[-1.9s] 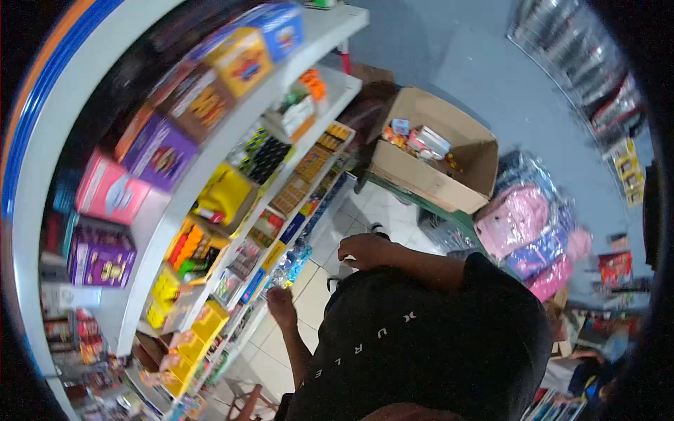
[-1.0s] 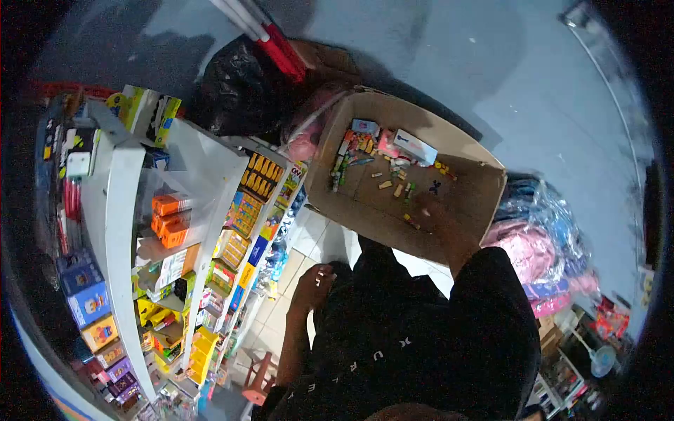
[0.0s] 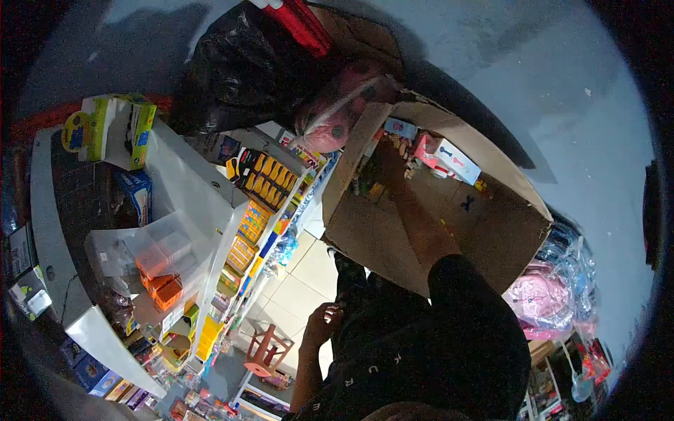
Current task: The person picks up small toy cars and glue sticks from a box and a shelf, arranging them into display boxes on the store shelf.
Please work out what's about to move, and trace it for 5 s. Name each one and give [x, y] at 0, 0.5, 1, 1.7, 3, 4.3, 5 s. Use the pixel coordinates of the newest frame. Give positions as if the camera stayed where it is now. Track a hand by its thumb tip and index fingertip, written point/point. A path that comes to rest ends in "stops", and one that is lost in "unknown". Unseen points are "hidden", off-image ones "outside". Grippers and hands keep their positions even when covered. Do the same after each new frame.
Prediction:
white glue stick: hidden hidden hidden hidden hidden [294, 386] [266, 367]
light blue pen-shaped stick: hidden hidden hidden hidden hidden [306, 388] [280, 369]
small green eraser: hidden hidden hidden hidden hidden [300, 390] [274, 373]
small blue eraser: hidden hidden hidden hidden hidden [302, 389] [276, 371]
small orange eraser: hidden hidden hidden hidden hidden [287, 389] [241, 314]
small red eraser: hidden hidden hidden hidden hidden [299, 385] [272, 365]
left hand: [341, 313]/[337, 307] [343, 315]/[339, 310] [349, 319]/[345, 314] [352, 326]/[348, 321] [288, 328]/[302, 322] [284, 380]/[293, 380] [256, 361]/[260, 351]
right hand: [375, 162]/[378, 144] [365, 178]/[364, 159] [360, 186]/[363, 164] [362, 205]/[360, 188] [307, 340]/[299, 322] [289, 393]/[285, 385] [250, 321]/[247, 313]

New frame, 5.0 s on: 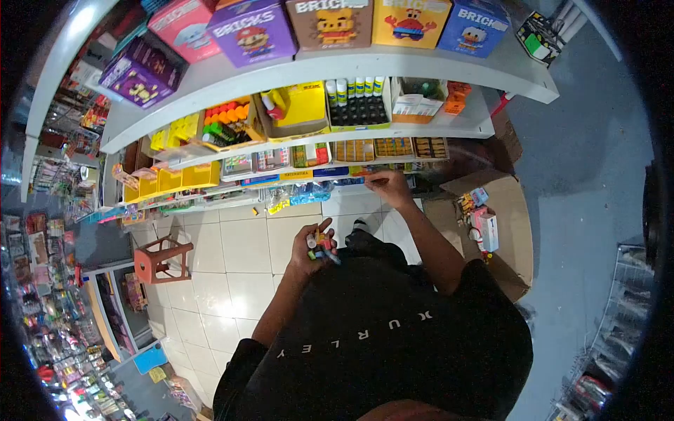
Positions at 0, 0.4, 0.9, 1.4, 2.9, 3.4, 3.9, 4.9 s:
white glue stick: [311, 242] [310, 227] [279, 220] [280, 205] [257, 239] [253, 242] [253, 242] [254, 207]
light blue pen-shaped stick: [331, 255] [331, 240] [301, 230] [300, 214] [277, 244] [273, 246] [273, 245] [274, 215]
small green eraser: [312, 255] [312, 239] [283, 233] [282, 215] [258, 249] [255, 252] [255, 252] [254, 216]
small blue eraser: [319, 254] [319, 237] [290, 231] [289, 215] [265, 247] [262, 250] [262, 249] [262, 217]
small orange eraser: [364, 175] [388, 159] hidden hidden hidden hidden hidden hidden
small red eraser: [326, 243] [325, 228] [294, 220] [297, 204] [305, 162] [313, 157] [310, 156] hidden
small orange and blue eraser: hidden hidden hidden hidden [267, 234] [264, 238] [265, 237] [266, 203]
small yellow eraser: [318, 237] [318, 222] [285, 215] [286, 198] [261, 230] [256, 234] [256, 233] [258, 201]
left hand: [315, 225]/[331, 220] [313, 209]/[327, 203] [280, 205]/[292, 197] [280, 186]/[294, 180] [253, 225]/[261, 216] [249, 230]/[255, 221] [249, 229]/[255, 220] [250, 193]/[260, 187]
right hand: [368, 185]/[369, 179] [385, 165]/[387, 160] [381, 133]/[388, 127] [372, 143]/[377, 141] [307, 157]/[306, 153] [309, 150]/[311, 142] [312, 147]/[313, 145] [266, 198]/[259, 192]

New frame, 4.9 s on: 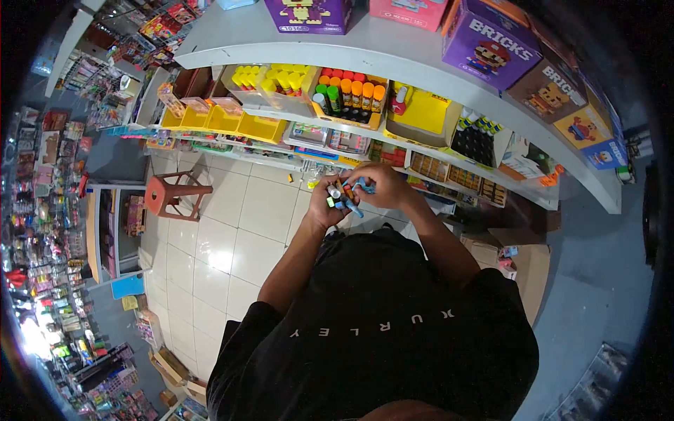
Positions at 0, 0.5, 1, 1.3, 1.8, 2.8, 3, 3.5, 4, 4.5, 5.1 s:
white glue stick: [334, 192] [349, 201] [367, 213] [370, 222] [376, 226] [363, 212] [360, 215] [379, 229] [394, 227] [427, 206] [439, 210]
light blue pen-shaped stick: [353, 207] [364, 219] [378, 232] [383, 240] [392, 242] [374, 230] [371, 233] [388, 246] [404, 245] [438, 225] [426, 240]
small green eraser: [331, 201] [344, 208] [362, 221] [366, 231] [374, 236] [357, 222] [356, 224] [375, 237] [391, 236] [424, 216] [414, 231]
small blue eraser: [339, 205] [352, 215] [367, 226] [373, 237] [380, 239] [364, 227] [361, 230] [379, 242] [396, 242] [430, 221] [419, 234]
small orange and blue eraser: [349, 193] [378, 202] [444, 195] hidden hidden hidden hidden hidden hidden hidden hidden
small yellow eraser: [340, 186] [359, 199] [377, 210] [381, 219] [386, 222] [422, 198] [455, 202] [495, 201] [492, 192] hidden hidden
left hand: [335, 175]/[348, 173] [354, 186]/[368, 189] [375, 198]/[387, 197] [377, 208]/[389, 206] [380, 210]/[392, 207] [369, 195]/[383, 195] [367, 197]/[381, 198] [388, 213]/[400, 212] [403, 211]/[413, 210] [437, 190]/[447, 191] [426, 194]/[437, 208]
right hand: [358, 190]/[353, 181] [373, 210]/[374, 202] [450, 188]/[448, 189] [470, 166]/[473, 167] [466, 162]/[470, 164] [424, 209]/[425, 191] [449, 208]/[455, 191] [495, 197]/[494, 199] [485, 195]/[489, 198] [465, 221]/[466, 214] [454, 211]/[452, 212]

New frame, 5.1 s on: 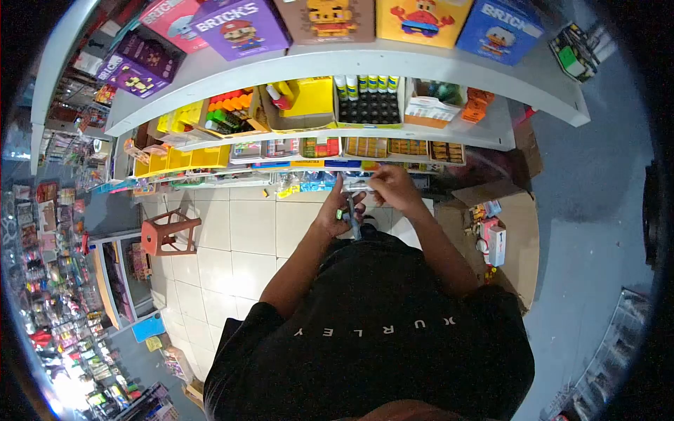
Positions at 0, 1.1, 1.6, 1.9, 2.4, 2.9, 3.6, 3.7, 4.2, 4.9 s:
white glue stick: [358, 186] [228, 125] stops
light blue pen-shaped stick: [355, 221] [255, 237] [237, 238] [235, 235] [227, 213] [239, 192] [446, 91] [440, 90] hidden hidden
small green eraser: [339, 215] [243, 229] [226, 227] [224, 224] [215, 212] [232, 207] [268, 198] [270, 198] [271, 187] [320, 173]
small blue eraser: [345, 216] [248, 230] [231, 229] [229, 226] [221, 213] [239, 206] [275, 196] [277, 195] [272, 209] [266, 224]
left hand: [339, 175]/[361, 185] [243, 201]/[252, 201] [229, 201]/[235, 202] [226, 198]/[233, 199] [213, 184]/[225, 184] [231, 180]/[246, 178] [269, 168]/[273, 174] [271, 168]/[278, 172] [266, 165]/[277, 166] [251, 210]/[258, 210]
right hand: [370, 183]/[371, 184] [217, 125]/[221, 114] [212, 126]/[221, 123] [218, 129]/[225, 124] [205, 162]/[215, 155] [248, 204]/[255, 199] [438, 88]/[456, 87] [432, 91]/[448, 90] [269, 200]/[269, 182] [319, 170]/[318, 166]

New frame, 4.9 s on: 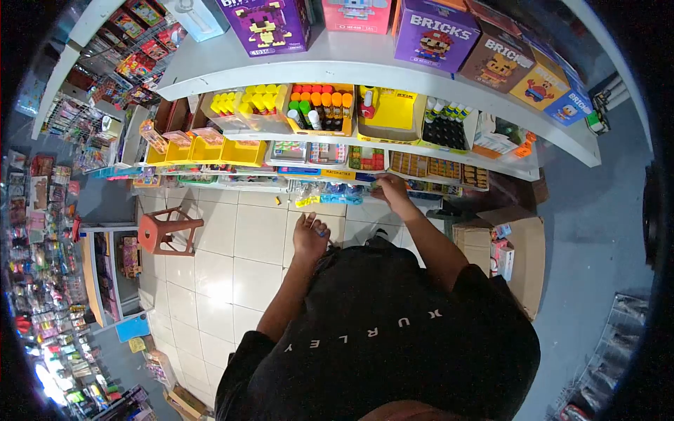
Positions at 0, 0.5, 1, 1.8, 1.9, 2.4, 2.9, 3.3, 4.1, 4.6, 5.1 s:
small blue eraser: [320, 230] [310, 249] [308, 253] [307, 255] [308, 255] [307, 258] hidden hidden [310, 193] [340, 186] [330, 154]
left hand: [303, 214]/[313, 215] [291, 240]/[299, 239] [287, 244]/[297, 243] [286, 246]/[296, 244] [287, 246]/[297, 244] [287, 247]/[297, 246] [285, 247]/[294, 246] [282, 247]/[292, 245] [295, 186]/[320, 182] [294, 206]/[311, 205] [255, 240]/[272, 237]
right hand: [375, 182]/[373, 178] [367, 142]/[372, 128] [368, 143]/[372, 132] [369, 151]/[370, 142] [369, 153]/[370, 145] [367, 149]/[372, 138] [364, 148]/[367, 138] [366, 156]/[368, 140] [320, 200]/[321, 193] [341, 189]/[342, 187] [329, 157]/[327, 154]

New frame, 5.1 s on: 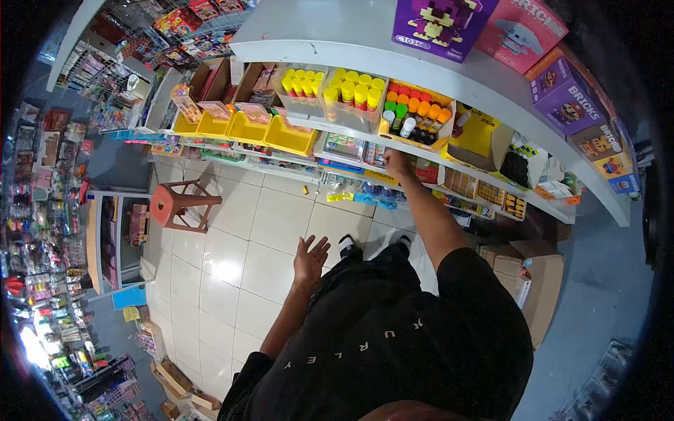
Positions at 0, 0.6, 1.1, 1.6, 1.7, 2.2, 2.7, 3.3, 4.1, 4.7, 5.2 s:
handful of yellow and green erasers: hidden hidden hidden [488, 267] [488, 267] [488, 267] [506, 261] [492, 261] [516, 276] [474, 262] [398, 243]
left hand: [300, 240]/[315, 236] [307, 219]/[320, 219] [414, 217]/[417, 220] [464, 260]/[457, 261] [462, 264]/[455, 264] [448, 271]/[441, 270] [448, 279]/[441, 278] [437, 288]/[434, 283] [439, 277]/[434, 278] [473, 238]/[481, 248] [386, 215]/[402, 220]
right hand: [385, 161]/[383, 158] [391, 173]/[389, 166] [481, 291]/[482, 289] [492, 317]/[495, 313] [492, 310]/[499, 302] [496, 274]/[499, 266] [507, 262]/[512, 257] [492, 254]/[500, 252] [510, 273]/[513, 272] [466, 268]/[473, 254] [387, 258]/[400, 228]

